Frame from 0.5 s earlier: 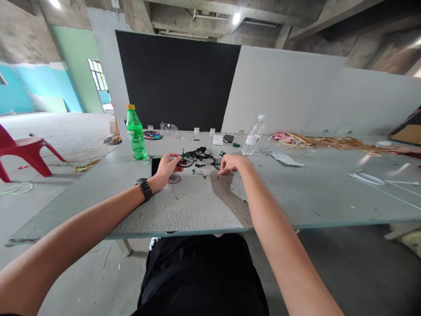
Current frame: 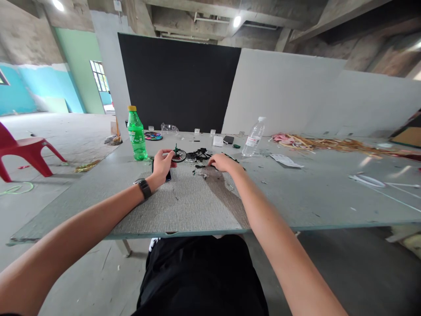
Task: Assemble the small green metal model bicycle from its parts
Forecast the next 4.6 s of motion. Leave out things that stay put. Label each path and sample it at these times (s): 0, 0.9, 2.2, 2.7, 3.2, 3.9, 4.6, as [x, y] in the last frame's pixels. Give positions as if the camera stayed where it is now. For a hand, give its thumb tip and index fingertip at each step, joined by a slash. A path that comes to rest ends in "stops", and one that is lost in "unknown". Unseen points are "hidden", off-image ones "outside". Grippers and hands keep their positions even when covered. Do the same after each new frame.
model bicycle spoked wheel with green fork: [178, 155] [182, 158] [184, 162] stops
left hand: [173, 152]/[172, 152] [176, 154]/[176, 154] [180, 156]/[178, 157] stops
right hand: [211, 166]/[209, 166] [214, 164]/[208, 166] [197, 155]/[196, 156] [186, 160]/[185, 162] stops

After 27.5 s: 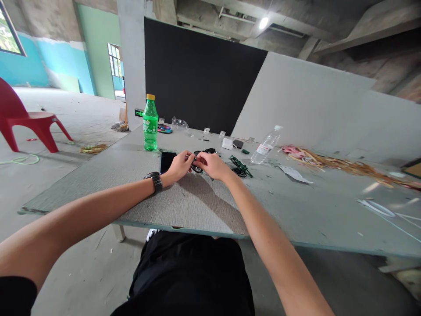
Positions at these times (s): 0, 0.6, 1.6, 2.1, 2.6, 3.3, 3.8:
model bicycle spoked wheel with green fork: [197, 167] [197, 167] [196, 170] [195, 173] stops
left hand: [194, 156]/[194, 160] [194, 157]/[195, 160] [193, 159]/[195, 164] [192, 162]/[195, 167] stops
right hand: [193, 162]/[198, 165] [194, 162]/[199, 165] [193, 165]/[198, 167] [194, 169]/[198, 171] stops

